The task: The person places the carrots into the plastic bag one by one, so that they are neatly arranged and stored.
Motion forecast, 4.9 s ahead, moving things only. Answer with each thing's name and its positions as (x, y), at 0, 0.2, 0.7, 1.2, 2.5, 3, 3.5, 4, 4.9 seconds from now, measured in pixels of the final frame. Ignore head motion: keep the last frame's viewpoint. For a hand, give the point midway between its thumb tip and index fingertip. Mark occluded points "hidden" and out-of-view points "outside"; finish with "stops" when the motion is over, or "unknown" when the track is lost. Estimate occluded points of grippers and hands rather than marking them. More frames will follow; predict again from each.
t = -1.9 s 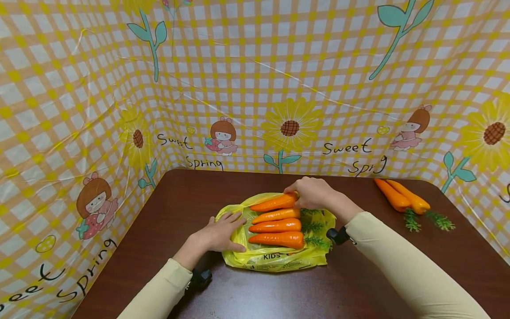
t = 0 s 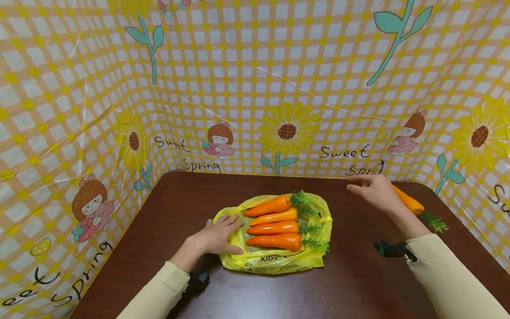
orange carrot with green leaves: (388, 198) (388, 198) (388, 198) (388, 198) (387, 197) (386, 197) (385, 198) (384, 196) (369, 186)
right hand: (358, 182) (367, 183) (384, 182) (394, 186) (405, 203) (404, 206) (403, 205) (401, 204) (386, 194)

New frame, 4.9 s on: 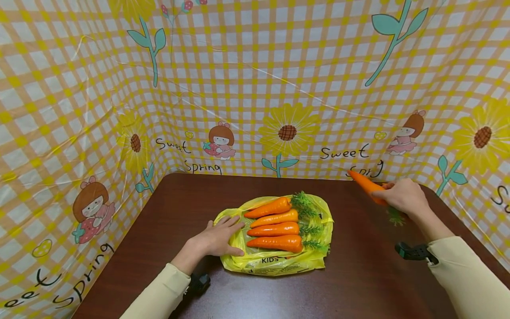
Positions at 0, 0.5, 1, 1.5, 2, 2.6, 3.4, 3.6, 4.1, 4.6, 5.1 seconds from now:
orange carrot with green leaves: (369, 186) (351, 183) (331, 186) (311, 191) (291, 202) (279, 215) stops
right hand: (387, 195) (370, 189) (352, 190) (334, 195) (315, 204) (303, 213) (298, 214) (300, 211) (323, 196) (358, 184) (382, 180)

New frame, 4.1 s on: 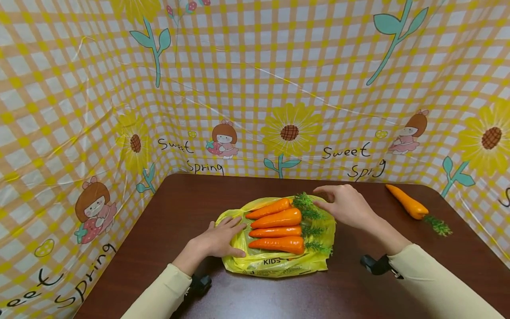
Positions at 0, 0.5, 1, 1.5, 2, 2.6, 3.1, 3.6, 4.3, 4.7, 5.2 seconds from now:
yellow-orange carrot with green leaves: (409, 203) (409, 203) (409, 203) (409, 203) (409, 203) (405, 203) (404, 202) (403, 202) (385, 192) (366, 188) (337, 191)
right hand: (325, 197) (361, 185) (386, 181) (404, 182) (418, 192) (423, 205) unknown

